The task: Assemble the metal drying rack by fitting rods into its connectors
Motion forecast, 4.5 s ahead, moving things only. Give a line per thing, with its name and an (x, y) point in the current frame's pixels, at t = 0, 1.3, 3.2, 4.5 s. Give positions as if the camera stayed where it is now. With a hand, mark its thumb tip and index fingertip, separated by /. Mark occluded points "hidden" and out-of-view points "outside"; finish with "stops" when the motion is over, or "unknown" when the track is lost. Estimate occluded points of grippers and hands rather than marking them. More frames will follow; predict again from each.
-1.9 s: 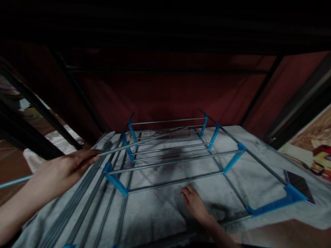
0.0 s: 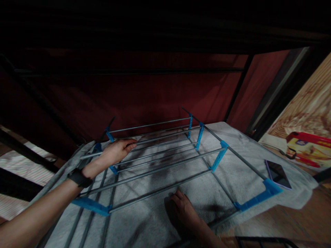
gray metal rod: (142, 141) (158, 140) (161, 142) (178, 123)
right hand: (176, 204)/(169, 201) (177, 206)/(172, 207) (159, 145)/(156, 144) (164, 133)/(157, 129)

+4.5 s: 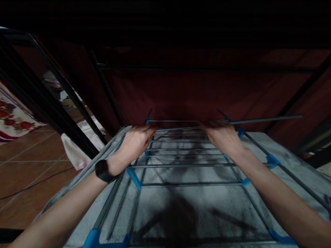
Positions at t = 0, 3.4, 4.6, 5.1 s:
bunch of gray metal rods: (110, 159) (110, 159) (110, 159) (100, 176)
left hand: (153, 135)/(157, 130) (117, 201)/(116, 195) (110, 204)/(112, 196) (96, 206)/(92, 203)
right hand: (207, 130)/(199, 126) (198, 213)/(195, 199) stops

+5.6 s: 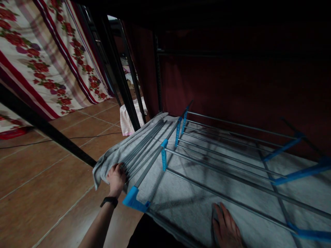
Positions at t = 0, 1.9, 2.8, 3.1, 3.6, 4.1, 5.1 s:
left hand: (122, 169)/(122, 164) (122, 168)/(123, 164) (119, 176)/(121, 173) (120, 176)/(122, 172) (122, 180)/(125, 172) (129, 174)/(128, 178) (128, 173)/(129, 176)

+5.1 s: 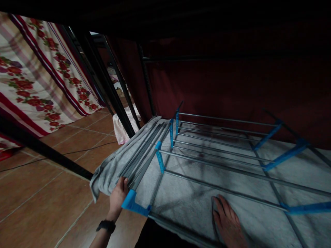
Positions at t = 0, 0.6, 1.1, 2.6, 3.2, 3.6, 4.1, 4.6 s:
gray metal rod: (146, 156) hidden hidden (207, 135) (207, 134) (213, 134) stops
right hand: (216, 213)/(214, 199) (216, 213)/(214, 199) (215, 212)/(213, 198) (275, 158)/(265, 147) (254, 147)/(249, 137) (257, 146)/(250, 136) (258, 146)/(250, 135) (259, 148)/(251, 137)

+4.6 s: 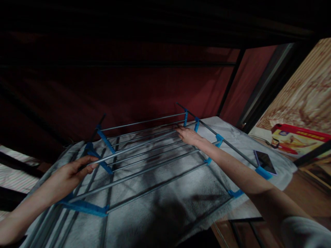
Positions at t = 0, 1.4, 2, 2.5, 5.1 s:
gray metal rod: (145, 143) (145, 142) (147, 141) (148, 140) (154, 136)
left hand: (96, 165)/(98, 161) (131, 149)/(132, 147) (138, 147)/(139, 148) (138, 144)/(138, 148) (137, 144)/(138, 143)

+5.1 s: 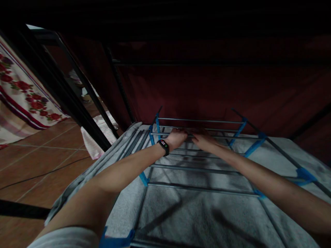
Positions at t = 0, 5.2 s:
right hand: (193, 138)/(188, 134) (162, 134)/(162, 134)

